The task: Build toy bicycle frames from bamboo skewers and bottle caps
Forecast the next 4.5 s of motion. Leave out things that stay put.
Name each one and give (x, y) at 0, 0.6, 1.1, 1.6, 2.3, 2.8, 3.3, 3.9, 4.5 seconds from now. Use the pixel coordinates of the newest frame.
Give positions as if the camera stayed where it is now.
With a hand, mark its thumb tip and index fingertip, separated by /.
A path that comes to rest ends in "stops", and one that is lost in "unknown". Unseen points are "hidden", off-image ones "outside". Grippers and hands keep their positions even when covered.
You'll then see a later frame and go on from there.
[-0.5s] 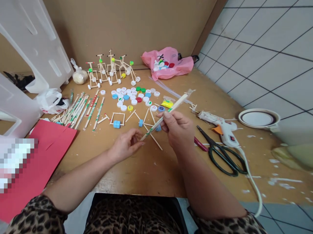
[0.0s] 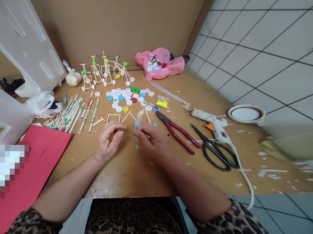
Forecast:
pair of bamboo chopsticks: (139, 127) (114, 131) (106, 128) (109, 113) (149, 118) (156, 117) (137, 132) (88, 126) (88, 125)
clear chopstick wrapper with green print: (138, 131) (115, 133) (110, 136) (119, 137) (124, 123) (95, 130) (65, 137) stops
left hand: (123, 131)/(126, 133) (99, 115)/(108, 117) (91, 105)/(97, 111) (119, 126)/(123, 130) (116, 124)/(115, 126) (80, 111)/(65, 99) (136, 140)/(135, 144) (91, 121)/(87, 123) (100, 121)/(97, 123)
right hand: (134, 129)/(140, 139) (121, 145)/(127, 150) (118, 150)/(123, 157) (118, 145)/(126, 153) (158, 108)/(149, 116) (169, 101)/(160, 110) (137, 119)/(136, 128) (148, 134)/(149, 138) (153, 134)/(149, 137)

